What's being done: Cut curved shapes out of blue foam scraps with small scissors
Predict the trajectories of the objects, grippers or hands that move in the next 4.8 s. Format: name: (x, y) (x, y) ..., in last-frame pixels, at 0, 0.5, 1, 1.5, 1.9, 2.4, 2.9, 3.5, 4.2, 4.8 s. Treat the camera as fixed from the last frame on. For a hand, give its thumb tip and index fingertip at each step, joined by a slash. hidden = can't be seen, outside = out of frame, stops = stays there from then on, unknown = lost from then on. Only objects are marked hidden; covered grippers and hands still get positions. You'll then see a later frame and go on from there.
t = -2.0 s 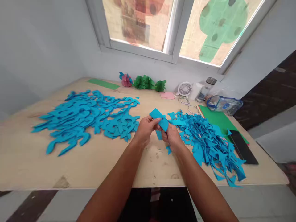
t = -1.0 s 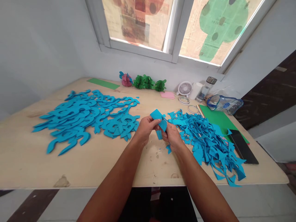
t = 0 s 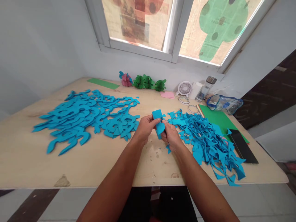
right hand: (162, 119)/(166, 133) (162, 119)/(165, 132) (161, 120)/(165, 134) (161, 120)/(164, 133) (161, 120)/(165, 133) (161, 120)/(160, 131) (162, 119)/(163, 132) (162, 120)/(161, 130) (162, 118)/(165, 132) (161, 120)/(164, 132)

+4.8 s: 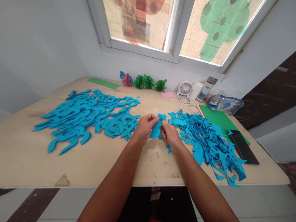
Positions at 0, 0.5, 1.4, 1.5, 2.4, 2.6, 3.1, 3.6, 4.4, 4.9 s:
small black scissors: (162, 126) (163, 126) (163, 126) (163, 126) (162, 126) (162, 126) (162, 125) (162, 124) (167, 122) (174, 118)
blue foam piece: (158, 126) (158, 127) (157, 129) (157, 129) (155, 130) (155, 130) (154, 132) (154, 131) (159, 121) (158, 117)
right hand: (162, 120)/(164, 132) (162, 119)/(165, 132) (162, 120)/(165, 133) (162, 120)/(165, 133) (161, 120)/(164, 132) (161, 120)/(162, 131) (161, 120)/(165, 133) (161, 120)/(165, 133) (160, 125)/(163, 126) (168, 118)/(170, 123)

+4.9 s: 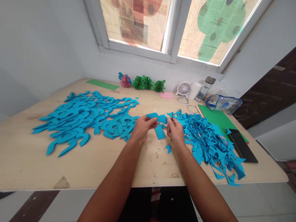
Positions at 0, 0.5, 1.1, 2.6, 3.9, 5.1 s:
small black scissors: (173, 118) (163, 126) (165, 127) (165, 126) hidden (163, 127)
right hand: (167, 118)/(168, 124) (163, 119)/(159, 128) stops

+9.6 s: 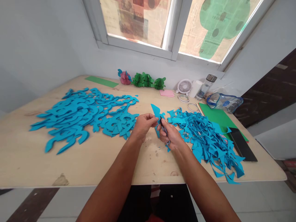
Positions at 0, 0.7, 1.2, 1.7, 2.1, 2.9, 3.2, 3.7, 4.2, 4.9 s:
blue foam piece: (157, 113) (159, 113) (160, 113) (161, 114) (161, 114) (161, 115) stops

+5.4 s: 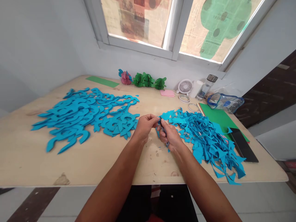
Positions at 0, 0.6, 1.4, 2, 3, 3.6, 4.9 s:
small black scissors: (162, 125) (162, 126) (162, 126) (184, 118) (171, 124) (177, 118) (175, 117)
blue foam piece: (163, 117) (162, 119) (159, 125) (168, 123) (168, 125) (169, 127) (164, 117)
left hand: (160, 119)/(158, 122) (160, 120)/(157, 123) (159, 120)/(157, 124) (163, 122)/(164, 123) (162, 126)/(164, 128) (162, 124)/(164, 125) (160, 119)/(161, 114)
right hand: (161, 118)/(158, 129) (161, 119)/(158, 130) (160, 119)/(160, 130) (187, 112)/(178, 119) (169, 128)/(170, 125) (174, 122)/(173, 122) (171, 117)/(168, 120)

